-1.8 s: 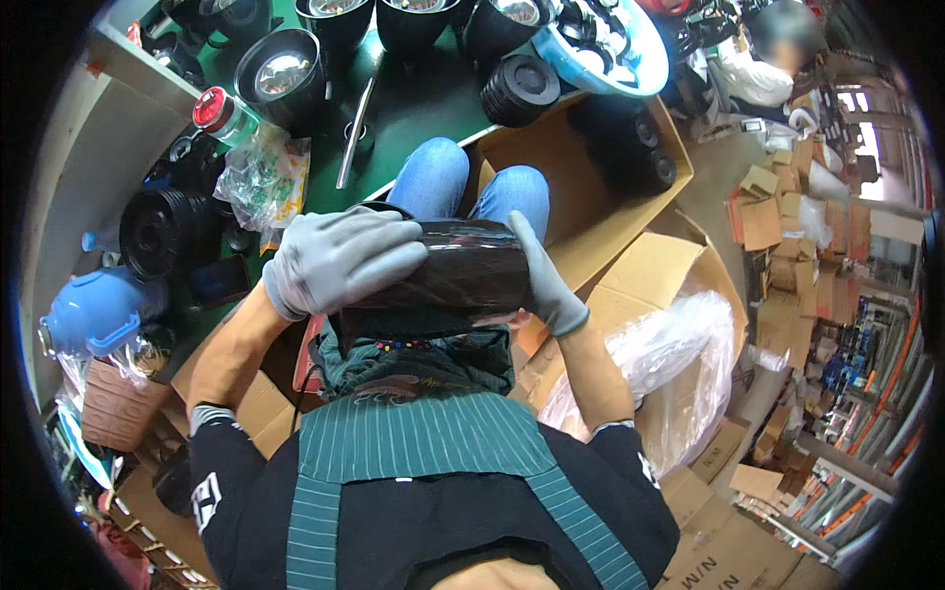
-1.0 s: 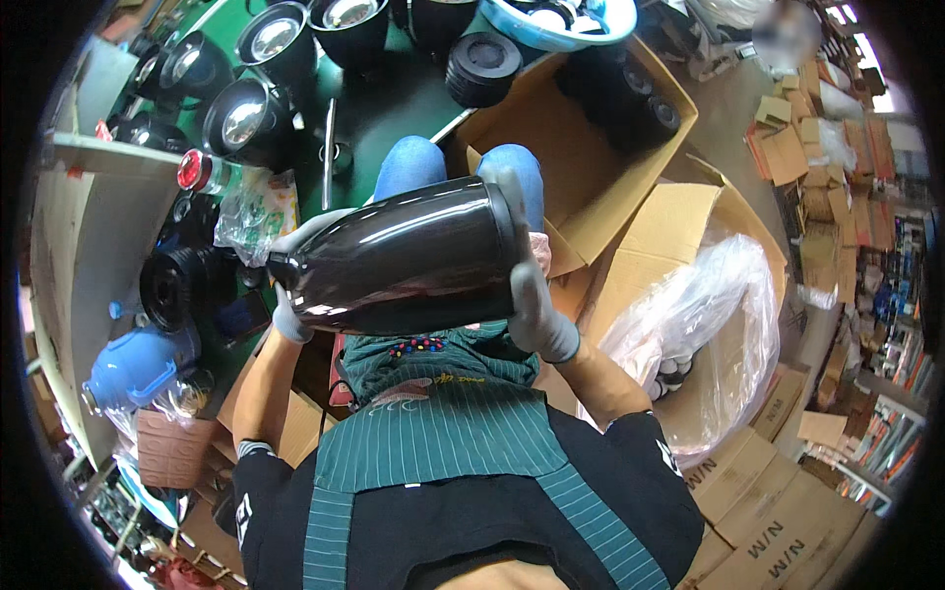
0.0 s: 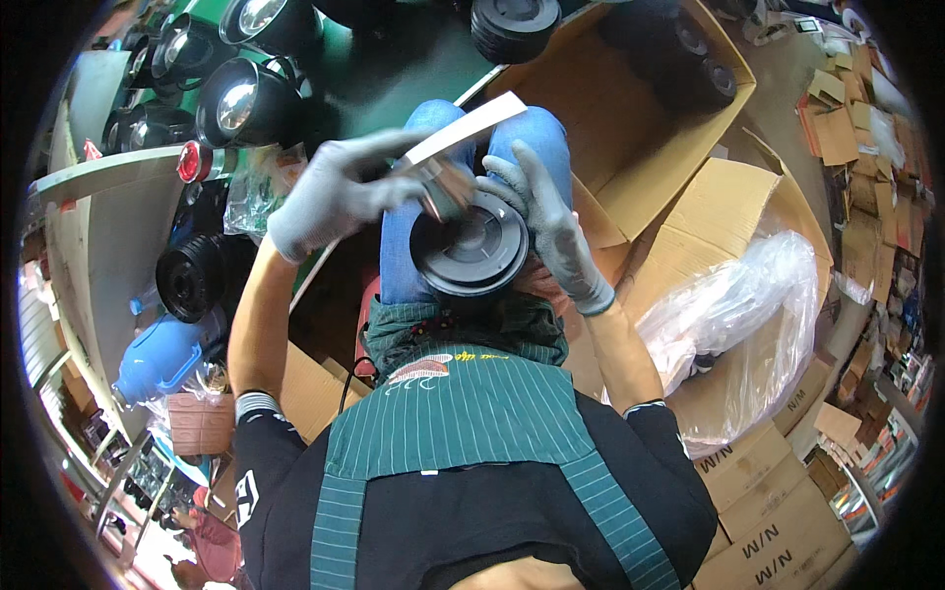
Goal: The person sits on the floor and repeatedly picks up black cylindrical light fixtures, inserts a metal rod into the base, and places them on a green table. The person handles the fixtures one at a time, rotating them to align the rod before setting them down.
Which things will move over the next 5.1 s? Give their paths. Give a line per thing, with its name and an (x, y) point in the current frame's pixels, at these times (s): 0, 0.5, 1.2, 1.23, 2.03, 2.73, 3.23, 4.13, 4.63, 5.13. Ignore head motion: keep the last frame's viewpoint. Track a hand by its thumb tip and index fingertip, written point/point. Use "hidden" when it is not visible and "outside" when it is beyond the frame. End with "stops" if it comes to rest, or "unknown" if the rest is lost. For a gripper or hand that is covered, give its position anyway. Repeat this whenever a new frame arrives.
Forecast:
black thermos jug: (470, 254) (471, 288) (471, 288) (471, 288) (471, 288) (471, 288) (471, 288) (470, 294) (438, 164) outside
metal T-handle socket wrench: (446, 153) (480, 208) (481, 253) (486, 256) (469, 277) (440, 241) (433, 247) (356, 123) (346, 133) (346, 133)
left hand: (411, 186)/(429, 135) (494, 305)/(480, 211) (518, 154)/(532, 192) (539, 157)/(547, 194) (392, 182)/(398, 162) (470, 263)/(417, 265) (434, 270)/(405, 242) (363, 144)/(351, 153) (373, 264)/(336, 228) unknown
right hand: (561, 226)/(514, 146) (482, 139)/(444, 127) (489, 383)/(521, 370) (483, 389)/(514, 376) (545, 128)/(442, 119) (422, 202)/(422, 195) (452, 216)/(460, 209) (462, 346)/(488, 267) (576, 145)/(517, 109) (530, 140)/(470, 152)

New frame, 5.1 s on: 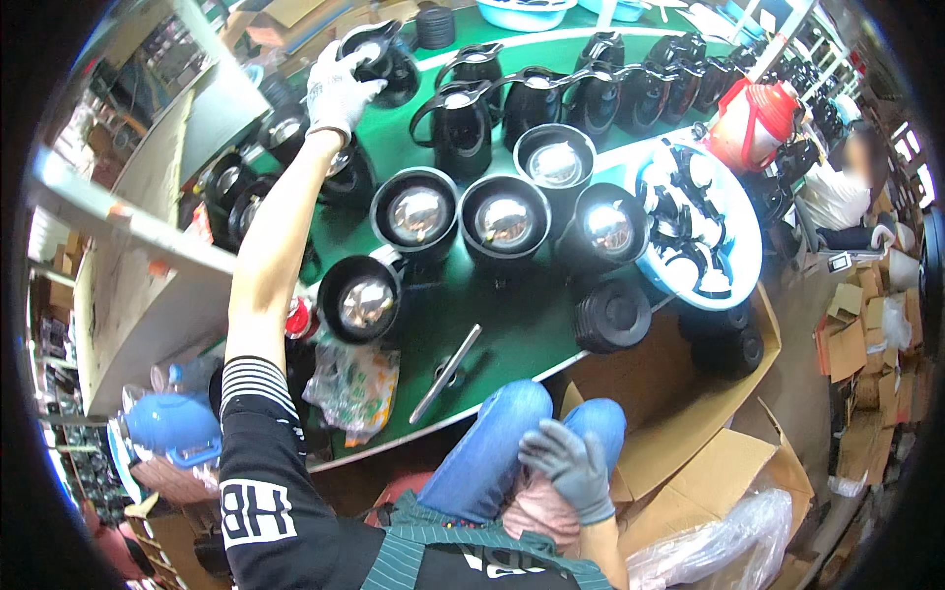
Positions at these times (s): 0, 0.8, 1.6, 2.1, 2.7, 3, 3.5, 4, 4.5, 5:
black thermos jug: (362, 299) (362, 299) (506, 333) (467, 446) (464, 441) (462, 438) (473, 452) (476, 465) (474, 473) (483, 488)
round black base cap: (617, 314) (617, 314) (617, 314) (617, 314) (614, 312) (539, 470) (556, 507) (577, 517) (571, 514) hidden
left hand: (382, 85)/(372, 53) (361, 326)/(364, 299) (362, 452)/(366, 448) (425, 455)/(437, 426) unknown
right hand: (593, 432)/(541, 423) (577, 403)/(554, 382) (502, 481)/(530, 480) (520, 552)/(540, 535) (586, 329)/(632, 289) (512, 526)/(552, 442) (518, 558)/(572, 479) (595, 523)/(586, 456) (575, 521)/(571, 466) (565, 494)/(561, 460)

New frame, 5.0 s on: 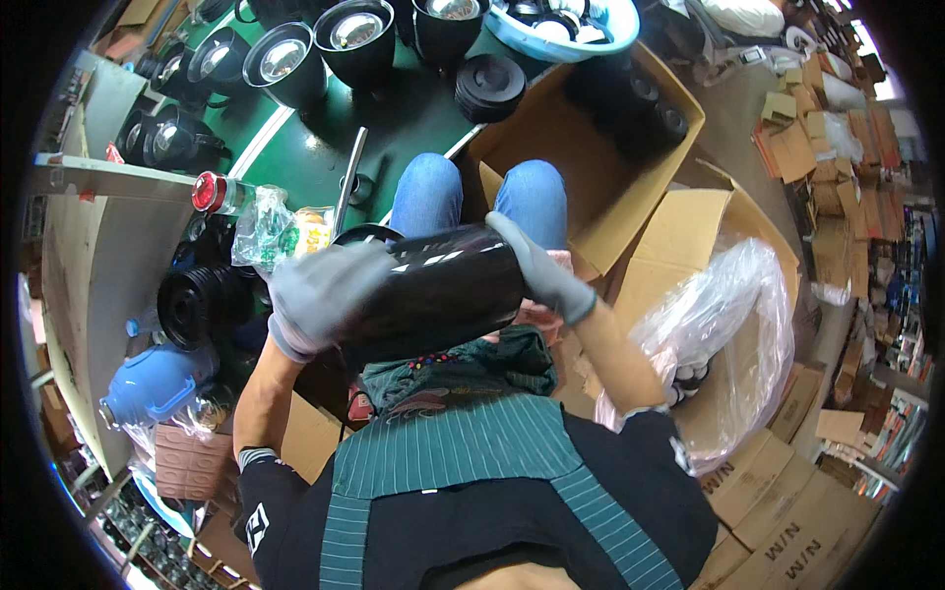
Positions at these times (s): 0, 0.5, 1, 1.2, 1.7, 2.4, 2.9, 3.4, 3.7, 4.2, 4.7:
black thermos jug: (430, 291) (437, 287) (426, 266) (465, 258) (470, 280) (466, 306) (466, 306) (466, 306) (466, 306) (466, 306) (484, 274)
metal T-handle socket wrench: (351, 183) (351, 183) (351, 183) (351, 183) (350, 174) (454, 213) (459, 271) (484, 275) (487, 271) (381, 159) (365, 158)
round black base cap: hidden hidden hidden hidden (473, 254) (464, 293) (464, 293) (464, 293) (464, 293) (464, 293) (498, 252)
left hand: (382, 301)/(392, 262) (377, 280)/(391, 239) (371, 270)/(370, 231) (418, 288)/(403, 239) (347, 188)/(337, 167) (502, 289)/(487, 215) (424, 183)/(452, 217) (541, 202)/(514, 223) (582, 223)/(543, 247) (347, 155)/(363, 171) (362, 199)/(335, 173)
right hand: (495, 234)/(481, 209) (504, 219)/(474, 225) (526, 238)/(510, 187) (540, 199)/(511, 168) (483, 251)/(475, 182) (444, 166)/(417, 163) (552, 298)/(527, 321) (467, 394)/(495, 375) (429, 376)/(418, 351) (499, 325)/(546, 233) (498, 310)/(522, 237)

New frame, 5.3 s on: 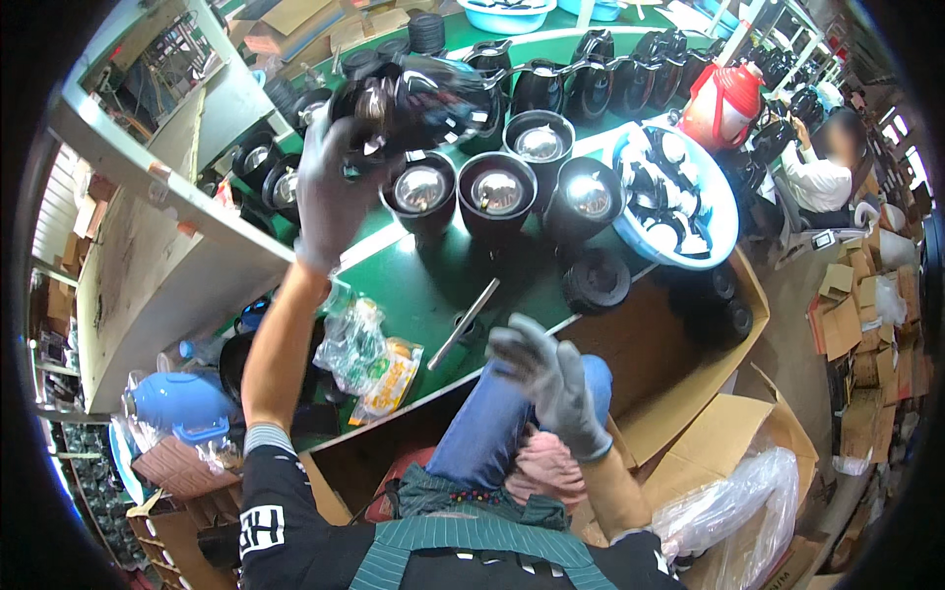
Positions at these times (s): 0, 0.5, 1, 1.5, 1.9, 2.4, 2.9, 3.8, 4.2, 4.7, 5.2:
black thermos jug: (406, 108) (436, 117) stops
black thermos jug: (313, 114) (313, 114) (374, 132) (317, 121) (420, 451) (511, 427) (464, 384) (502, 429) (492, 443) (504, 461) (492, 459)
round black base cap: (598, 279) (598, 279) (598, 279) (598, 279) (598, 279) (598, 279) (593, 271) (572, 423) (575, 459) (587, 460) hidden
left hand: (388, 167)/(368, 133) (423, 129)/(425, 98) (360, 160)/(357, 139) (302, 156)/(313, 132) (374, 390)/(397, 378) (440, 399)/(446, 369) (452, 406)/(459, 377) (431, 411)/(439, 383) (408, 396)/(423, 381) (448, 431)/(454, 390) (440, 437)/(450, 395)
right hand: (569, 345)/(516, 319) (549, 392)/(516, 389) (546, 392)/(518, 384) (502, 382)/(500, 342) (470, 421)/(469, 395) (553, 434)/(553, 415) (571, 291)/(608, 252) (568, 467)/(564, 400) (572, 495)/(598, 408) (561, 483)/(583, 398) (584, 450)/(567, 401)

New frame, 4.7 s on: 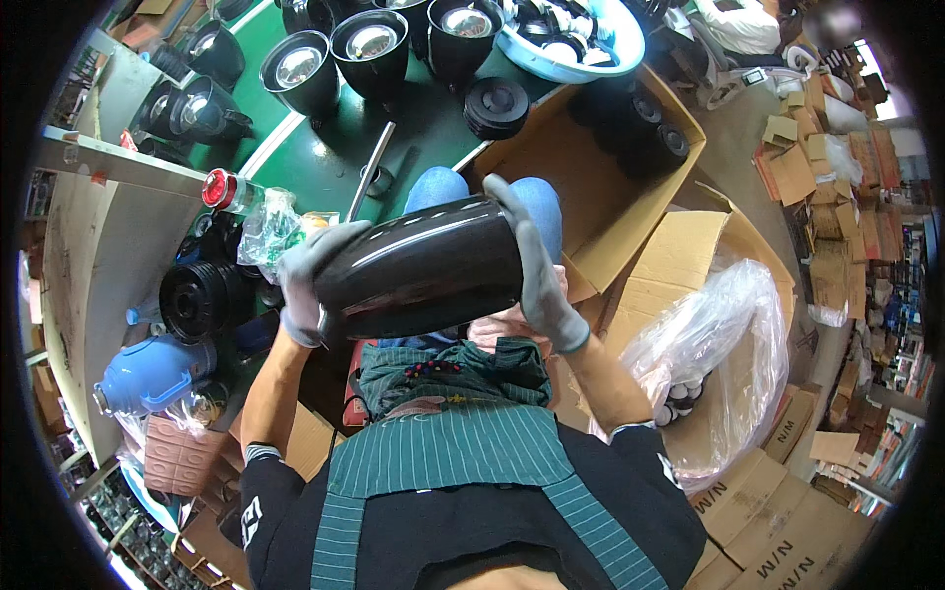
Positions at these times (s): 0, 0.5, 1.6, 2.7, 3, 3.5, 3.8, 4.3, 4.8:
black thermos jug: (418, 270) (415, 279) (473, 285) (457, 320) stops
metal T-handle socket wrench: (371, 176) (371, 176) (371, 176) (429, 253) (450, 297) (460, 285) (468, 274) (472, 268) (468, 288)
round black base cap: (515, 254) hidden (476, 265) (457, 302) stops
left hand: (366, 270)/(361, 225) (364, 284)/(362, 235) (384, 220)/(375, 180) (537, 334)/(510, 242) (403, 265)/(401, 230) (475, 202)/(473, 242) (505, 210)/(494, 229) (564, 238)/(553, 243) (387, 216)/(397, 172)
right hand: (490, 281)/(490, 186) (509, 243)/(479, 200) (479, 298)/(472, 230) (415, 198)/(378, 204) (497, 248)/(473, 236) (494, 376)/(523, 362) (491, 388)/(515, 368) (417, 362)/(404, 350) (524, 160)/(444, 154)

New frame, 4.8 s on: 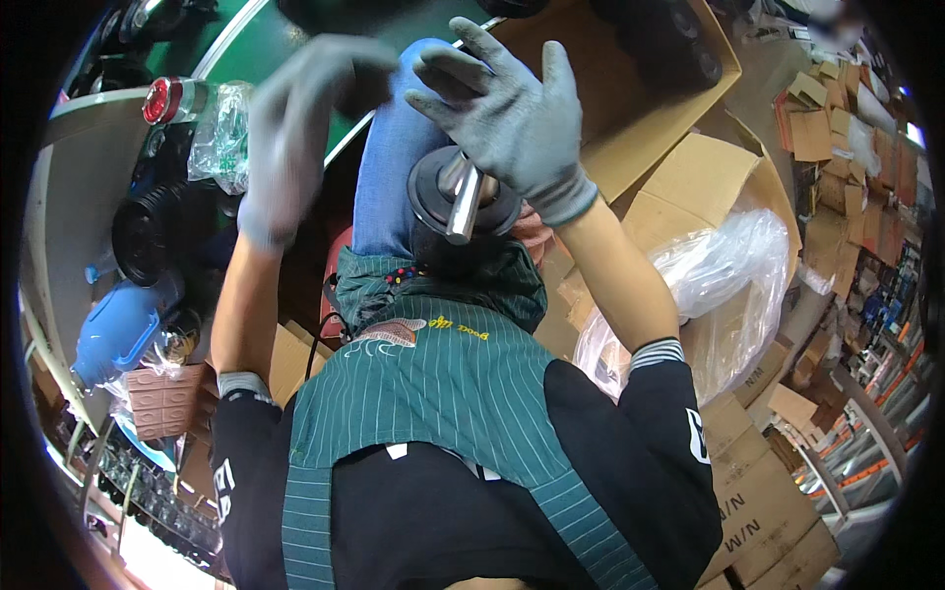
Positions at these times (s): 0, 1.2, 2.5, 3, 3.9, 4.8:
black thermos jug: (461, 218) (461, 218) (427, 99) hidden outside outside
black thermos jug: outside outside outside outside outside (352, 123)
metal T-handle socket wrench: (467, 192) (422, 162) (347, 45) stops
left hand: (366, 105)/(383, 46) (444, 193)/(394, 180) (354, 190)/(311, 146) unknown
right hand: (556, 46)/(449, 26) (434, 130)/(443, 138) (565, 80)/(509, 50) (488, 108)/(436, 110) outside (479, 5)/outside

